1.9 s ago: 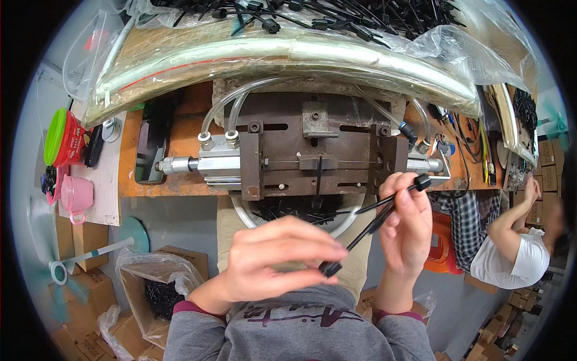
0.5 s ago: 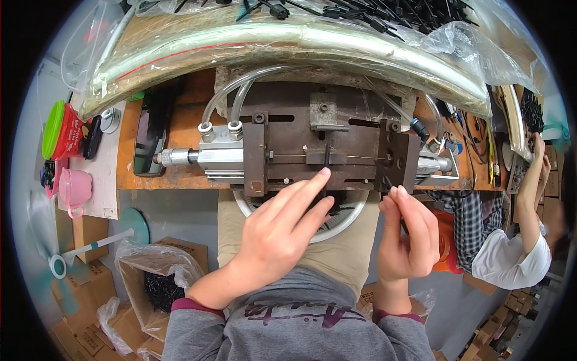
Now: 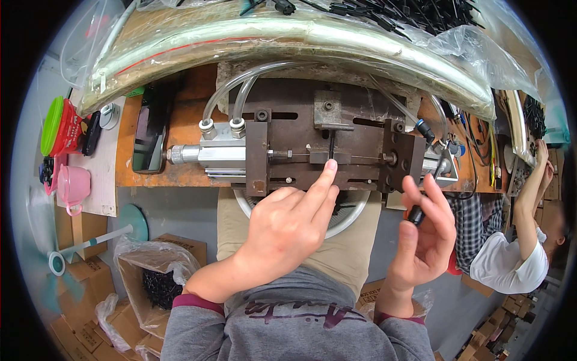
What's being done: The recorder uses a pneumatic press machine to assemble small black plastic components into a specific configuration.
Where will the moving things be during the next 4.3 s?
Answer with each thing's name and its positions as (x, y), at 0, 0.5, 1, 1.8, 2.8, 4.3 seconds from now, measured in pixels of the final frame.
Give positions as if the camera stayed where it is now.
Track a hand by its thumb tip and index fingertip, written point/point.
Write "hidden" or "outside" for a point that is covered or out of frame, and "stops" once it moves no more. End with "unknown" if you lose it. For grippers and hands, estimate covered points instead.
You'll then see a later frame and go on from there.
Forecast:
pink mug with steel lining: (75, 185) (75, 185) (75, 185) (79, 189) (146, 249) outside
translucent pink mug lid: (63, 183) (63, 183) (63, 183) (63, 183) (183, 204) (231, 168)
black plastic wand with cap: (429, 188) (330, 161) hidden hidden hidden hidden
left hand: (320, 207)/(326, 190) (309, 265)/(312, 248) (237, 244)/(239, 252) (70, 209)/(79, 212) (119, 263)/(133, 278) outside
right hand: (397, 219)/(423, 193) (333, 210)/(333, 194) (332, 210)/(336, 186) (314, 241)/(310, 235) (146, 279)/(105, 224) (144, 223)/(147, 174)

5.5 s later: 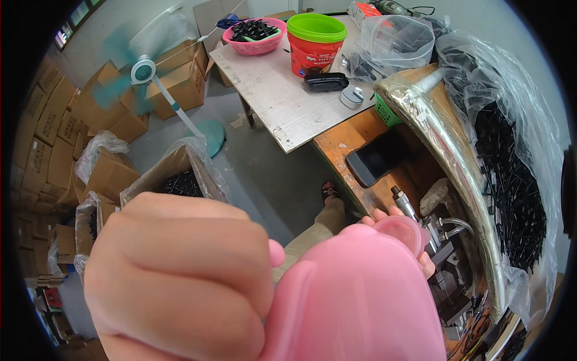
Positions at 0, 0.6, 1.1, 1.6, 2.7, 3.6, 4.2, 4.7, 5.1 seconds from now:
pink mug with steel lining: (356, 302) (322, 257) (312, 216) (296, 162) (269, 82) (284, 84) stops
translucent pink mug lid: (399, 236) (417, 245) (346, 199) (308, 143) (266, 70) (287, 71) stops
bunch of black plastic wands: hidden hidden hidden hidden hidden (508, 227) (536, 245) (456, 304) (419, 293)
left hand: outside/(210, 333) (254, 210)/(228, 231) (273, 184)/(260, 210) (247, 137)/(256, 151) (244, 80)/(246, 86) (372, 278)/(397, 253) (403, 308)/(428, 295) (428, 309)/(453, 289) (427, 295)/(431, 298)
right hand: (424, 255)/(390, 207) (412, 276)/(427, 192) (317, 244)/(298, 156) (297, 236)/(297, 161) (369, 311)/(380, 298) (503, 236)/(510, 222) (534, 237)/(532, 234) (458, 298)/(455, 294) (435, 316)/(453, 303)

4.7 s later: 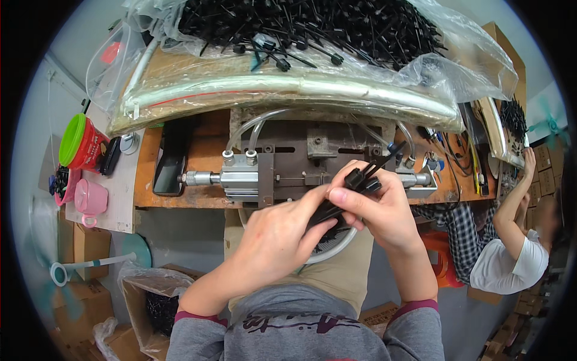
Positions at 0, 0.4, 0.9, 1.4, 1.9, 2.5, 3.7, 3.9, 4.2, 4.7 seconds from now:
bunch of black plastic wands: (352, 191) (305, 218) (307, 222) (308, 211) (292, 259) (303, 262) (330, 240) (334, 236) (336, 238) (325, 260)
black plastic wand with cap: hidden hidden (332, 216) (362, 224) (375, 216) (396, 216) (402, 219) (406, 220) (389, 215) (326, 197)
black plastic wand with cap: hidden hidden hidden hidden (344, 228) (362, 198) (320, 182) (320, 181) (321, 184) hidden
left hand: (327, 226)/(329, 181) (313, 214)/(331, 203) (309, 207)/(329, 200) (319, 211)/(326, 212) (327, 264)/(327, 239) (325, 243)/(326, 223) (310, 222)/(317, 206) (311, 222)/(318, 206) (318, 229)/(328, 208) (317, 242)/(324, 224)
right hand: (336, 191)/(332, 187) (351, 218)/(344, 196) (336, 241)/(321, 215) (361, 215)/(352, 209) (384, 206)/(363, 189) (396, 200)/(378, 203) (410, 219)/(383, 229) (410, 223)/(384, 217) (385, 218)/(377, 210) (355, 213)/(349, 201)

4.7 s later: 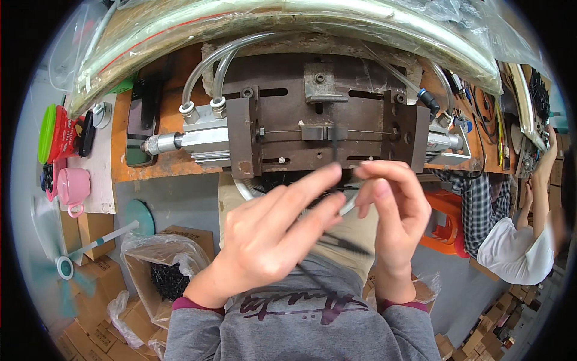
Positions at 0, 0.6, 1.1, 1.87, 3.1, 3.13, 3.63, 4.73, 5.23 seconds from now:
bunch of black plastic wands: (329, 245) (347, 208) (299, 255) (284, 228) (284, 283) (285, 283) (287, 299) (293, 290) (335, 222)
black plastic wand with cap: (334, 158) (325, 132) hidden hidden hidden hidden hidden hidden hidden
black plastic wand with cap: hidden hidden hidden (344, 222) (356, 211) (351, 215) (342, 236) (338, 224) (325, 137)
left hand: (320, 219)/(330, 198) (304, 189)/(320, 169) (295, 251)/(308, 235) (311, 236)/(315, 212) (308, 276)/(314, 261) (310, 277)/(317, 261) (309, 279)/(319, 267) (309, 273)/(315, 256) (311, 194)/(320, 173)
right hand: (373, 183)/(366, 166) (373, 196)/(373, 191) (328, 184)/(331, 174) (365, 197)/(357, 195) (377, 192)/(363, 193) (372, 196)/(358, 197) (361, 205)/(344, 213) (341, 227)/(331, 227) (365, 213)/(359, 212)

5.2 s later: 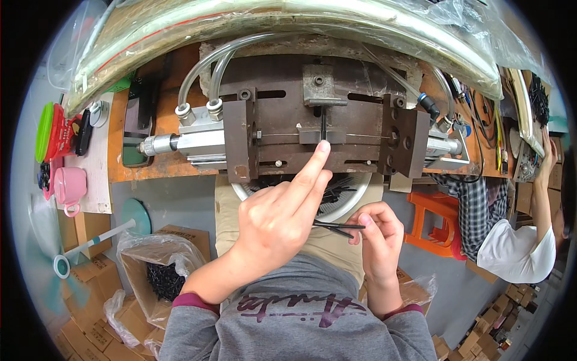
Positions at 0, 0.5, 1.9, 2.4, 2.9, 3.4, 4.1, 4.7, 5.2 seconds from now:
bunch of black plastic wands: (332, 226) (330, 226) (256, 223) (264, 212) (248, 207) hidden hidden hidden hidden
black plastic wand with cap: hidden hidden hidden hidden hidden (274, 168) (331, 140) (333, 135) (327, 136)
left hand: (308, 197)/(318, 176) (317, 201)/(327, 181) (291, 232)/(297, 208) (268, 210)/(298, 219) (268, 223)/(282, 171) (267, 237)/(258, 182) (329, 207)/(328, 187) (329, 188)/(324, 176) (321, 189)/(322, 174)
right hand: (363, 216)/(357, 215) (363, 228)/(365, 225) (335, 190)/(331, 178) (320, 246)/(307, 227) (333, 202)/(335, 184) (334, 184)/(338, 159) outside outside outside

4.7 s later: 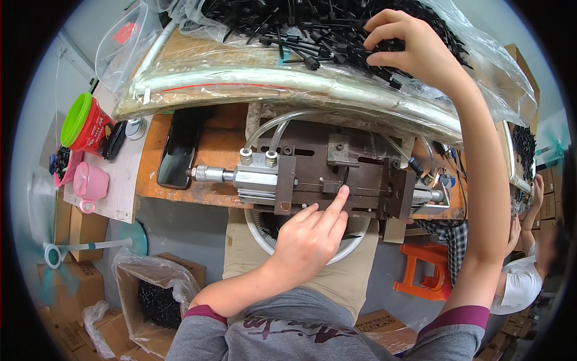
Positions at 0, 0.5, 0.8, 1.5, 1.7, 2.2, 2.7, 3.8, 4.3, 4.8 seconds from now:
black plastic wand with cap: (344, 187) (339, 188) (338, 188) (325, 226) (319, 232) (316, 242) hidden hidden hidden hidden
black plastic wand with cap: hidden (455, 61) (428, 84) (337, 186) (338, 188) hidden hidden hidden hidden hidden
bunch of black plastic wands: hidden hidden hidden hidden hidden hidden hidden (434, 49) (427, 74) (372, 212)
left hand: (338, 227)/(336, 218) (331, 228)/(334, 216) (329, 226)/(332, 217) (315, 264)/(318, 247) (309, 275)/(309, 255) (303, 282)/(305, 262) (318, 280)/(324, 244) outside outside (337, 243)/(340, 204)
right hand: (377, 55)/(373, 43) (434, 65)/(436, 58) (436, 112)/(434, 90) (340, 230)/(342, 217) (341, 232)/(341, 218) (374, 190)/(378, 180) (369, 59)/(372, 38) (431, 31)/(419, 26) (443, 68)/(432, 61) (394, 200)/(381, 200)

